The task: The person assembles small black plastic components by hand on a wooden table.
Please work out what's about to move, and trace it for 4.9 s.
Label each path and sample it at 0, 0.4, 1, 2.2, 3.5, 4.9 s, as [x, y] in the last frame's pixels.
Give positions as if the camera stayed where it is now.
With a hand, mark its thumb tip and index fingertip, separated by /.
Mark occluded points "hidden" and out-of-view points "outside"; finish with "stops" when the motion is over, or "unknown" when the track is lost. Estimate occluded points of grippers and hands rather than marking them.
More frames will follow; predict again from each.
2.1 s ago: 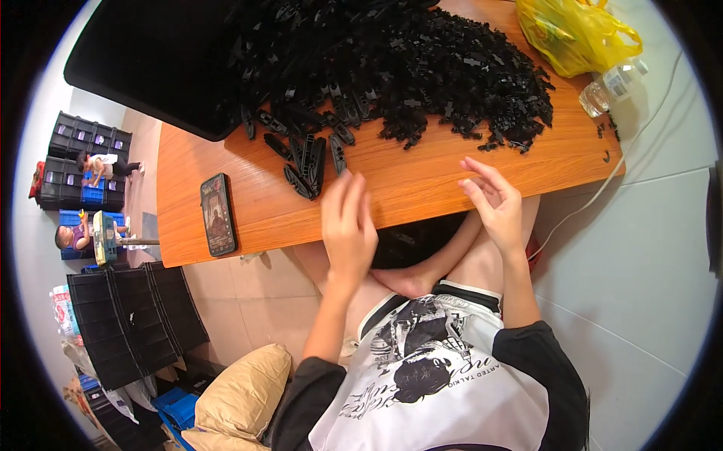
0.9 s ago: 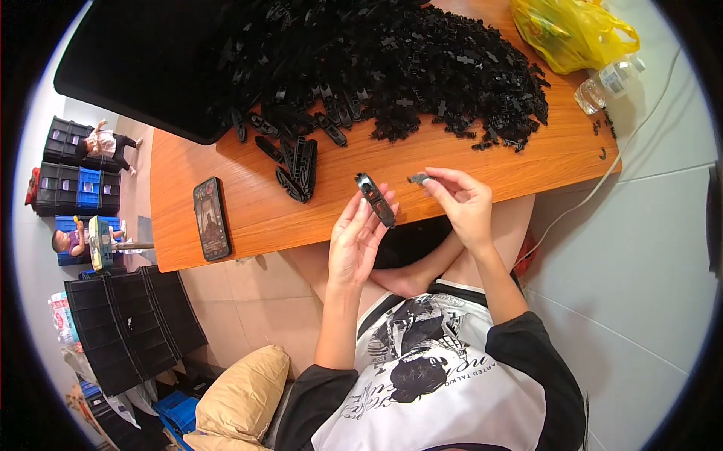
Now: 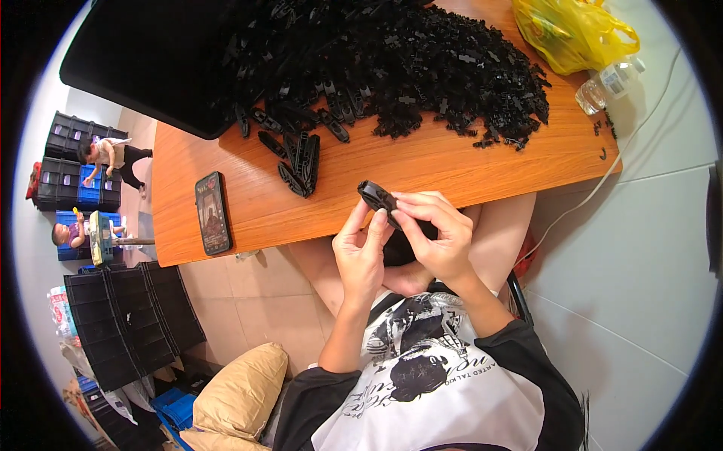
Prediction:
black oblong plastic shell: [380, 202] [396, 222] [395, 233] hidden hidden hidden
black oblong plastic shell: hidden hidden hidden [355, 174] [386, 197] [406, 267]
small black plastic clip: [390, 203] [397, 225] [395, 233] hidden hidden hidden
small black plastic clip: hidden hidden hidden [439, 147] [395, 198] [408, 265]
left hand: [379, 215]/[371, 188] [385, 222]/[398, 203] [384, 233]/[390, 213] [345, 184]/[354, 169] [385, 214]/[383, 189] [402, 281]/[407, 263]
right hand: [400, 215]/[403, 208] [394, 245]/[392, 178] [395, 240]/[387, 203] [445, 151]/[447, 138] [403, 211]/[400, 188] [414, 258]/[400, 242]

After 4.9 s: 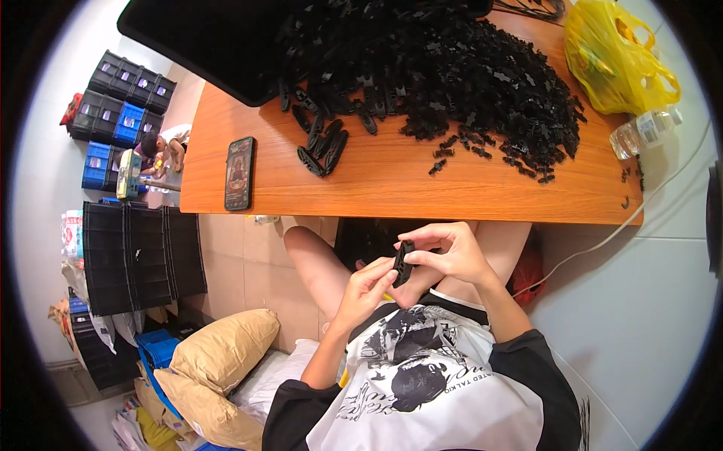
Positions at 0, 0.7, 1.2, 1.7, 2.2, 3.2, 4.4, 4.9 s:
black oblong plastic shell: [310, 161] [303, 163] [308, 183] [347, 215] [354, 236] [367, 267] [398, 266] [396, 251]
small black plastic clip: hidden [437, 167] [436, 202] [408, 213] [394, 218] [397, 245] hidden hidden
left hand: [395, 275]/[405, 260] [310, 158]/[296, 156] [308, 185]/[313, 170] [339, 203]/[368, 187] [350, 214]/[376, 196] [387, 226]/[408, 244] [401, 241]/[406, 254] [400, 262]/[395, 252]
right hand: [410, 256]/[401, 238] [431, 173]/[441, 159] [441, 226]/[434, 210] [416, 222]/[409, 209] [409, 225]/[407, 213] [412, 243]/[404, 238] [410, 266]/[405, 236] [416, 257]/[411, 226]

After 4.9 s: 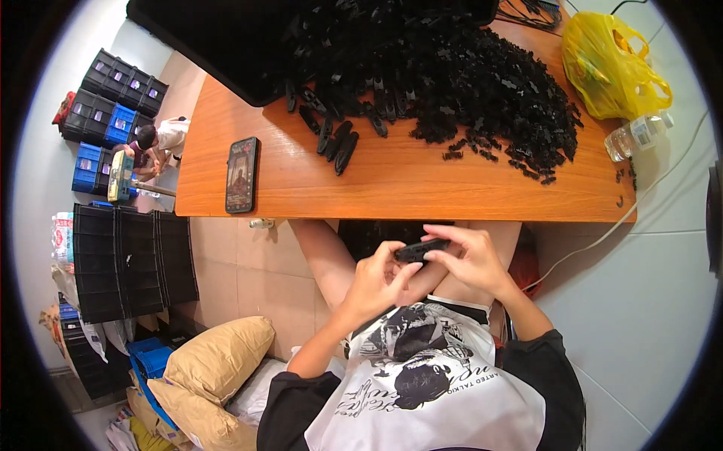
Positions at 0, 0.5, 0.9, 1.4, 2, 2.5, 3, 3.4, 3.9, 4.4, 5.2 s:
black oblong plastic shell: [376, 121] [376, 121] [373, 123] [389, 167] [393, 192] [410, 193] [417, 215] [419, 216] [418, 216] [424, 227] hidden
small black plastic clip: [453, 156] [453, 156] [453, 156] [447, 168] [440, 162] [414, 202] [420, 213] [421, 215] [421, 216] hidden hidden
left hand: [411, 264]/[405, 255] [378, 227]/[374, 221] [399, 154]/[388, 149] [386, 180]/[376, 166] [388, 202]/[380, 191] [387, 200]/[399, 181] [396, 212]/[418, 198] [397, 214]/[420, 201] [413, 226]/[421, 203] [425, 243]/[422, 213] [359, 192]/[348, 176]
right hand: [429, 259]/[423, 228] [416, 267]/[411, 244] [466, 177]/[466, 168] [457, 175]/[457, 167] [449, 169]/[448, 159] [427, 211]/[421, 199] [435, 224]/[426, 212] [438, 226]/[428, 212] [440, 227]/[429, 212] [431, 240]/[423, 209] [425, 256]/[423, 233]

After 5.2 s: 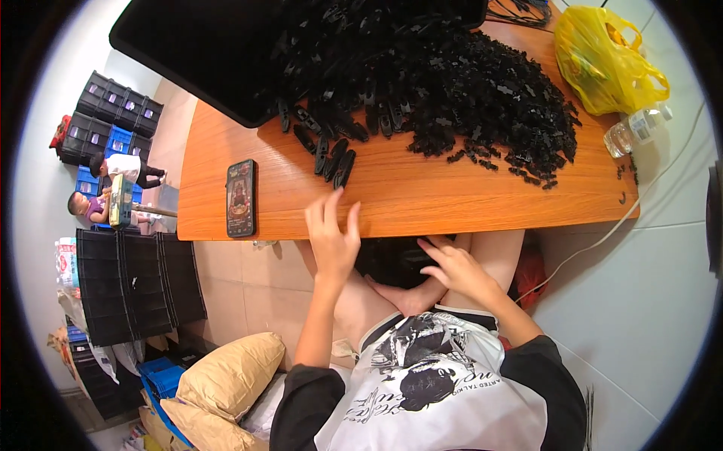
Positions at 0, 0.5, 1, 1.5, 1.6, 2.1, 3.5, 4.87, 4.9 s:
black oblong plastic shell: [345, 169] [347, 184] [385, 217] [388, 223] [389, 224] [391, 234] [402, 237] hidden hidden
black oblong plastic shell: [334, 160] [334, 160] [334, 160] [334, 160] [334, 160] [334, 160] [334, 160] [322, 160] [320, 156]
small black plastic clip: hidden hidden [450, 163] [396, 217] [396, 217] [399, 236] [406, 239] hidden hidden
left hand: [356, 210]/[344, 195] [342, 193]/[337, 177] [378, 223]/[390, 206] [388, 232]/[388, 209] [388, 233]/[389, 210] [388, 244]/[397, 229] [398, 249]/[404, 228] [328, 155]/[306, 137] [332, 156]/[309, 139]
right hand: [427, 268]/[423, 245] [457, 168]/[453, 156] [456, 174]/[448, 159] [412, 225]/[407, 210] [413, 226]/[407, 212] [406, 248]/[407, 238] [415, 241]/[413, 213] [492, 201]/[494, 177] [496, 198]/[499, 175]

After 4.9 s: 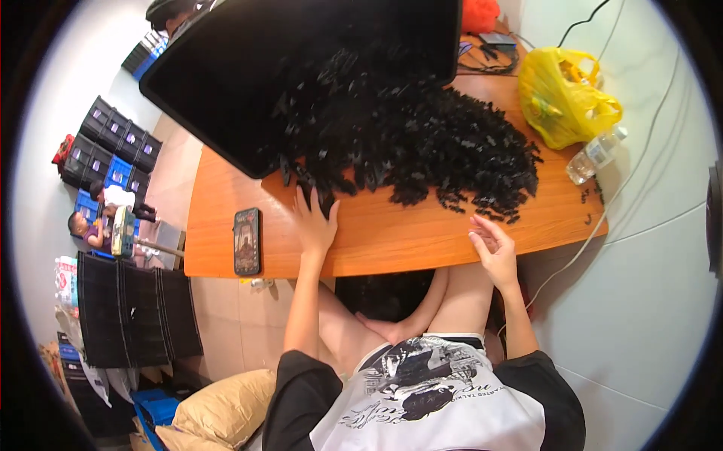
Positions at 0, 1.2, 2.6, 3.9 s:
black oblong plastic shell: [327, 203] [347, 222] [420, 174] [430, 297]
small black plastic clip: hidden hidden [423, 181] [431, 296]
left hand: [336, 203]/[317, 188] [351, 229]/[347, 217] [407, 190]/[405, 164] [422, 297]/[438, 297]
right hand: [474, 235]/[476, 216] [442, 157]/[437, 149] [437, 199]/[436, 182] [434, 296]/[422, 278]

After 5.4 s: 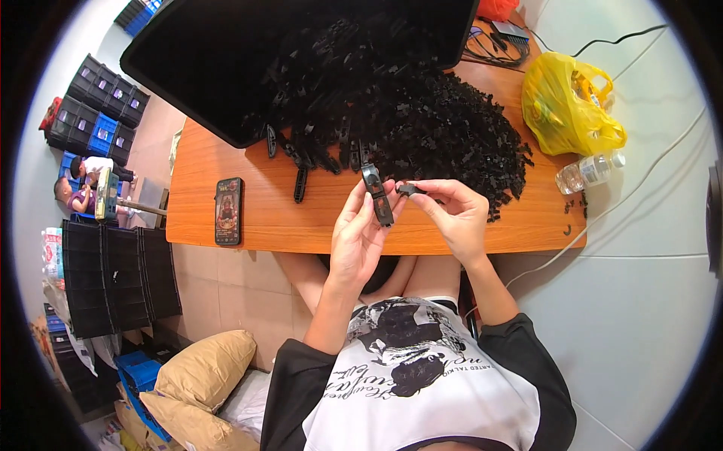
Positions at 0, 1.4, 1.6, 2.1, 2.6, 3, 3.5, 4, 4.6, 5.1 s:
black oblong plastic shell: [377, 195] [395, 185] [395, 184] [398, 220] [396, 263] [386, 264] hidden hidden hidden hidden
black oblong plastic shell: [300, 184] [300, 184] [300, 184] [300, 184] [300, 184] [300, 184] [301, 182] [351, 200] [350, 202] [337, 222]
small black plastic clip: [407, 189] hidden [406, 183] [401, 223] hidden hidden hidden hidden hidden hidden
small black plastic clip: hidden hidden hidden hidden hidden hidden hidden [391, 197] [363, 201] [353, 212]
left hand: [365, 196]/[376, 176] [397, 196]/[382, 165] [395, 197]/[382, 167] [406, 235]/[403, 207] [402, 273]/[400, 257] [385, 267]/[377, 244] [304, 188]/[293, 176] [357, 209]/[345, 191] [350, 212]/[356, 189] [324, 220]/[345, 210]

